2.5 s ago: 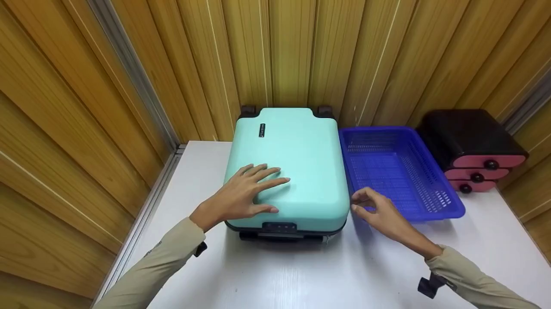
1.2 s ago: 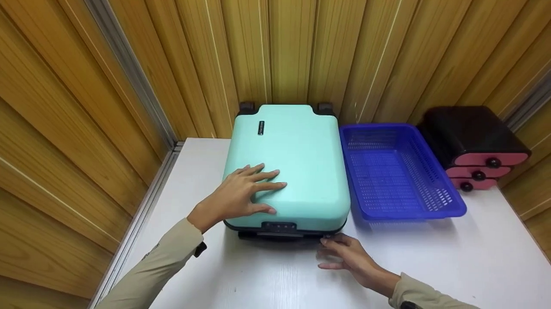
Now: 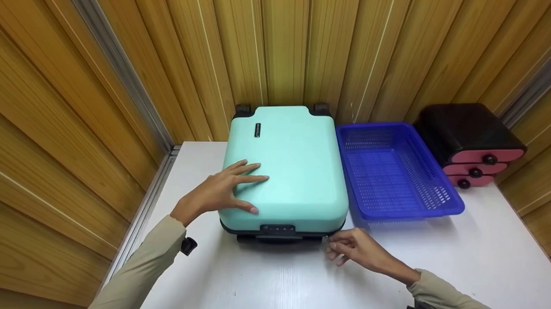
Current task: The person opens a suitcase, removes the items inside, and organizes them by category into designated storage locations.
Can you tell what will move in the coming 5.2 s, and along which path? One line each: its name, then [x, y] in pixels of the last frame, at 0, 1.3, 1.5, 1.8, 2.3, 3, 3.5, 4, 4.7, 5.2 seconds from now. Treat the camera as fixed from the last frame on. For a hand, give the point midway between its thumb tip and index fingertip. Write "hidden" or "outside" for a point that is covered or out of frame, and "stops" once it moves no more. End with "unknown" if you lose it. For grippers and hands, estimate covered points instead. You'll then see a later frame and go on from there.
mint green hard-shell suitcase: [284, 172] [285, 171] [282, 172] [282, 172] [281, 173] [277, 180] [271, 181] [269, 183] [264, 178] [264, 177]
right hand: [332, 248] [315, 251] [323, 224] [319, 208] [326, 197] [326, 199] [315, 220] [314, 218] [335, 171] [340, 203]

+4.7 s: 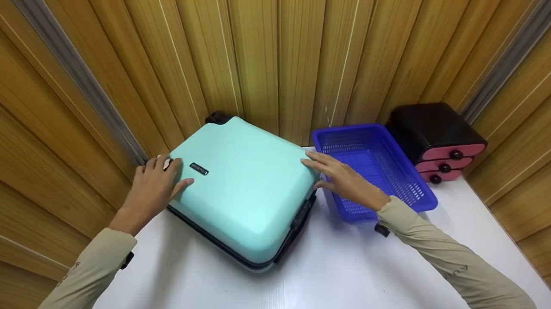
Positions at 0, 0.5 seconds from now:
left hand: [193, 175] [237, 210]
right hand: [313, 176] [321, 208]

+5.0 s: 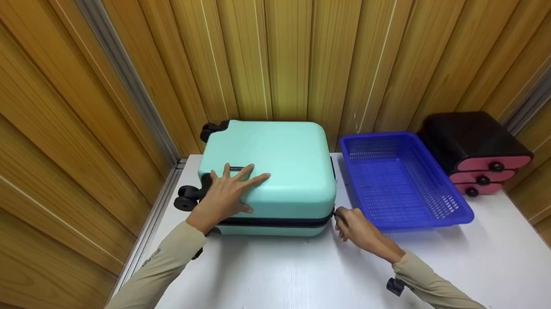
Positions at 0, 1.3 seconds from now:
right hand: [340, 224] [302, 241]

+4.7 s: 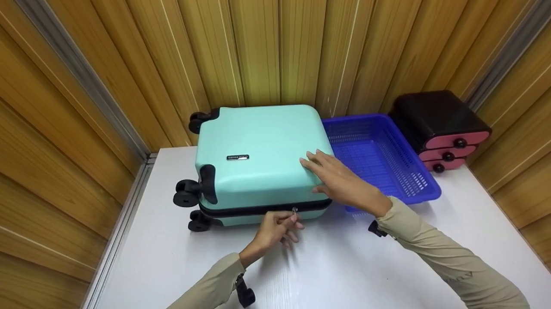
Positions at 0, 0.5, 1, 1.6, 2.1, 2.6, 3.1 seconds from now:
left hand: [306, 221] [280, 227] [230, 228] [217, 224] [213, 224] [177, 181] [213, 135]

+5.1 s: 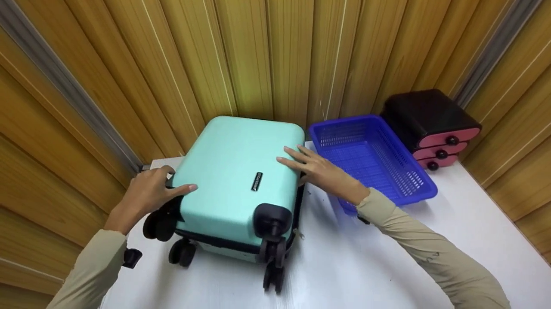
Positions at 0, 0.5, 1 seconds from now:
right hand: [294, 176] [279, 242] [293, 202]

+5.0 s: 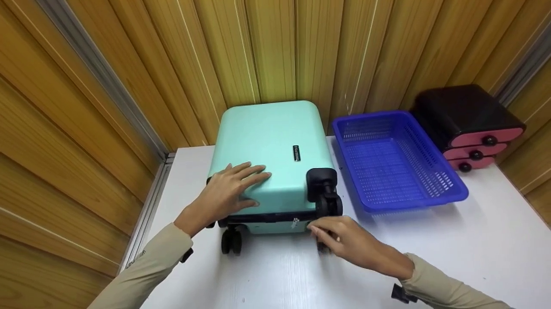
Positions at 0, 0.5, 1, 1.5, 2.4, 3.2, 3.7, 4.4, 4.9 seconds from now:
left hand: [269, 192] [272, 193] [284, 202] [297, 230] [307, 232] [266, 234] [258, 234] [244, 235] [225, 233]
right hand: [314, 234] [316, 177] [319, 162] [325, 154] stops

